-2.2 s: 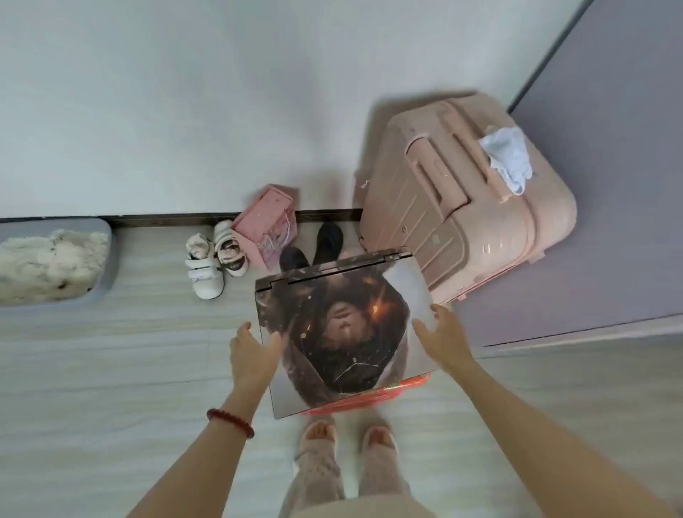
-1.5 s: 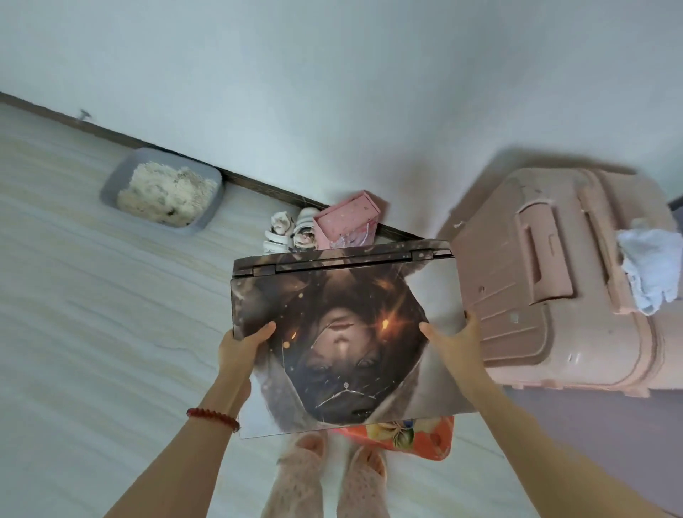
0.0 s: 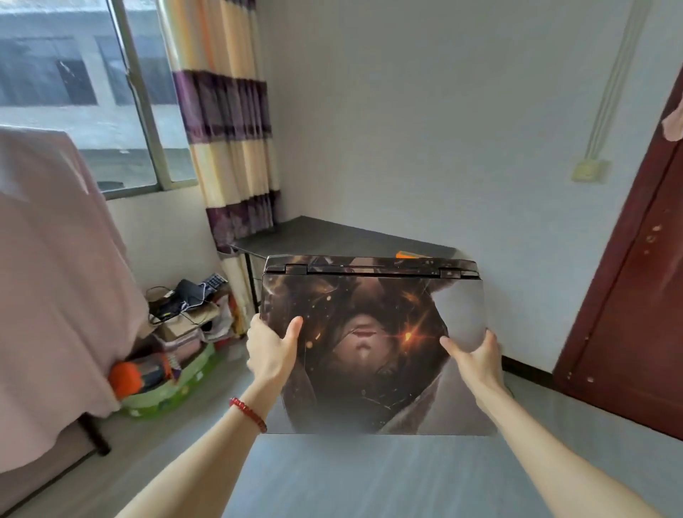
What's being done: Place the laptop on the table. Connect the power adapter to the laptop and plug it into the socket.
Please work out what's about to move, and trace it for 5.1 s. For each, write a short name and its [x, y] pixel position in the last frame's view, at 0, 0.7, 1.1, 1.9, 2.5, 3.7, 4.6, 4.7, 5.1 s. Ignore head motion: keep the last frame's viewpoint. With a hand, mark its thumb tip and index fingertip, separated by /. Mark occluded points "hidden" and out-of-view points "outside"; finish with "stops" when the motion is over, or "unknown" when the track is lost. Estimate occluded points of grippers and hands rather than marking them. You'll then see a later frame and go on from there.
laptop with printed portrait lid: [371, 344] [299, 283] [317, 276] [346, 299] [354, 300] [355, 286] hidden hidden hidden
left hand: [296, 315]/[260, 314] [263, 241]/[229, 240] [288, 226]/[267, 227] [322, 236]/[311, 236] [329, 237]/[319, 235] [322, 226]/[322, 223] [182, 263]/[180, 265] [174, 272]/[170, 274] [170, 299]/[153, 296]
right hand: [439, 336]/[480, 326] [320, 234]/[344, 229] [328, 226]/[346, 226] [347, 239]/[358, 244] [358, 240]/[367, 245] [343, 234]/[350, 235] [212, 253]/[209, 257] [202, 261]/[200, 264] [183, 285]/[181, 284]

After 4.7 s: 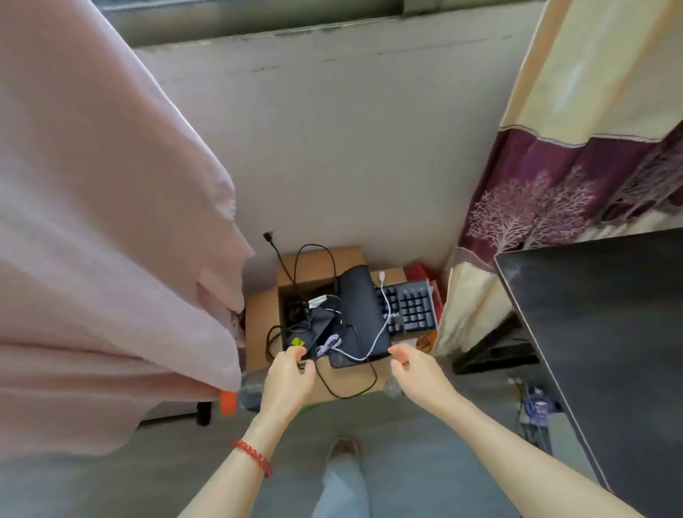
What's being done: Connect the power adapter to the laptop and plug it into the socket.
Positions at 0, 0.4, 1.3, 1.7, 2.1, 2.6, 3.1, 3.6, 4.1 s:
black power adapter with cables: [312, 329] [314, 317] [290, 297] [296, 269] [334, 245] outside hidden hidden outside
left hand: [309, 361]/[305, 347] [319, 321]/[299, 290] [286, 215]/[292, 204] [271, 95]/[283, 76] [252, 11]/[255, 2] outside unknown
right hand: [394, 358]/[387, 347] [349, 309]/[351, 294] [327, 253]/[341, 216] [299, 169]/[298, 162] [363, 41]/[363, 66] unknown

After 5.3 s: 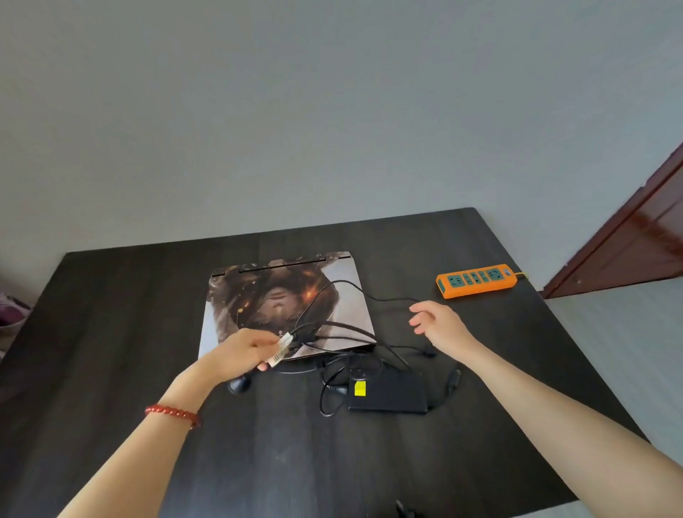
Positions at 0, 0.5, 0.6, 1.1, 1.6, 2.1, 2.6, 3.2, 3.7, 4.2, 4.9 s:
black power adapter with cables: [387, 392] [390, 392] [389, 390] [393, 371] [350, 277] [359, 299] [359, 299] [359, 298] [369, 359] [377, 390] [386, 391]
left hand: [278, 349]/[282, 360] [296, 342]/[296, 349] [305, 336]/[305, 336] [330, 279]/[335, 271] [288, 262]/[283, 256] [302, 262]/[303, 264] [293, 266]/[295, 265] [294, 266]/[293, 261] [293, 325]/[292, 314] [307, 463]/[314, 448] [389, 284]/[387, 261]
right hand: [426, 313]/[410, 311] [422, 350]/[421, 344] [418, 345]/[416, 349] [399, 248]/[400, 226] [336, 231]/[334, 223] [323, 250]/[319, 246] [310, 254]/[302, 255] [316, 257]/[305, 255] [358, 293]/[349, 280] [380, 412]/[367, 384] [499, 307]/[495, 299]

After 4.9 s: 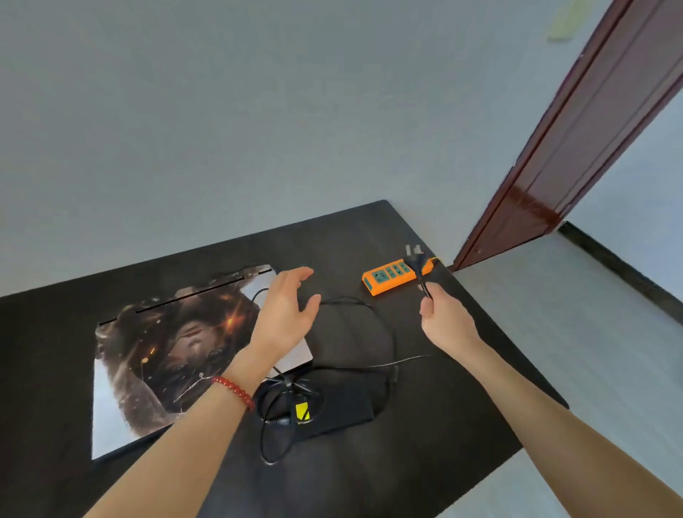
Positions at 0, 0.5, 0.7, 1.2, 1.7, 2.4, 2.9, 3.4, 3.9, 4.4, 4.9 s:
black power adapter with cables: [331, 407] [355, 384] [367, 376] [366, 375] [362, 383] [358, 389] [357, 389] [334, 390] [350, 386] [348, 386] [345, 391]
left hand: [316, 296]/[310, 271] [384, 280]/[378, 267] [381, 283]/[374, 268] [376, 289]/[370, 272] [371, 290]/[369, 272] [369, 289]/[369, 271] [369, 286]/[369, 271] [420, 307]/[416, 301] [374, 263]/[381, 271] [339, 232]/[337, 230] [345, 236]/[345, 236]
right hand: [425, 297]/[420, 290] [425, 260]/[425, 258] [424, 250]/[417, 259] [414, 254]/[408, 262] [398, 265]/[399, 268] [399, 263]/[399, 263] [395, 261]/[397, 264] [397, 256]/[397, 244] [413, 256]/[410, 251] [379, 267]/[369, 252] [383, 255]/[384, 253]

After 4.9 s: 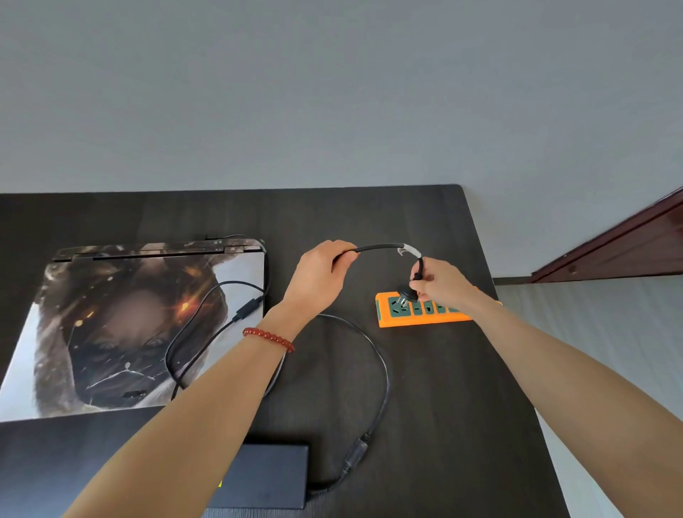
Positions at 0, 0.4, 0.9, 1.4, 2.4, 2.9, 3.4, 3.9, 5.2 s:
black power adapter with cables: [265, 476] [266, 476] [268, 476] [266, 476] [261, 475] [258, 489] [251, 480] [248, 351] [368, 211]
left hand: [350, 250]/[355, 246] [355, 253]/[360, 250] [362, 261]/[367, 256] [361, 261]/[367, 255] [307, 322]/[306, 321] [240, 507]/[246, 445] outside/[210, 467] [158, 294]/[172, 279] [336, 225]/[340, 209]
right hand: [411, 281]/[412, 280] [415, 283]/[415, 284] [421, 287]/[420, 287] [422, 288]/[424, 289] [404, 312]/[408, 294] [291, 414]/[278, 358] [272, 509]/[251, 430] [282, 372]/[269, 282] [389, 235]/[383, 211]

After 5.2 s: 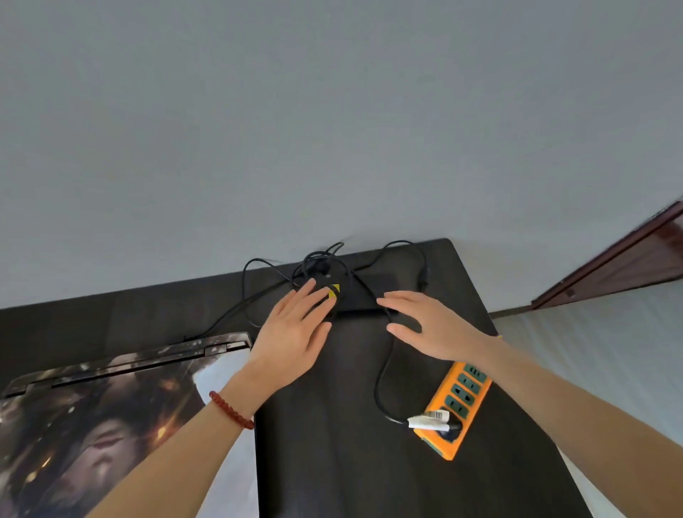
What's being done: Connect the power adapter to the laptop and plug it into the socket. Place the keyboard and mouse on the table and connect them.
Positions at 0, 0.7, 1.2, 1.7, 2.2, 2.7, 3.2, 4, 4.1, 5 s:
black power adapter with cables: [361, 295] [374, 303] [375, 308] [375, 308] hidden hidden hidden hidden hidden hidden
orange power strip: [459, 401] [448, 389] [438, 369] [469, 430] hidden hidden hidden hidden hidden hidden
left hand: [328, 321]/[331, 299] [360, 355]/[366, 357] [347, 373]/[352, 347] outside/[177, 503] unknown
right hand: [388, 321]/[377, 292] [457, 402]/[454, 356] [458, 382]/[446, 341] outside/[276, 516] unknown

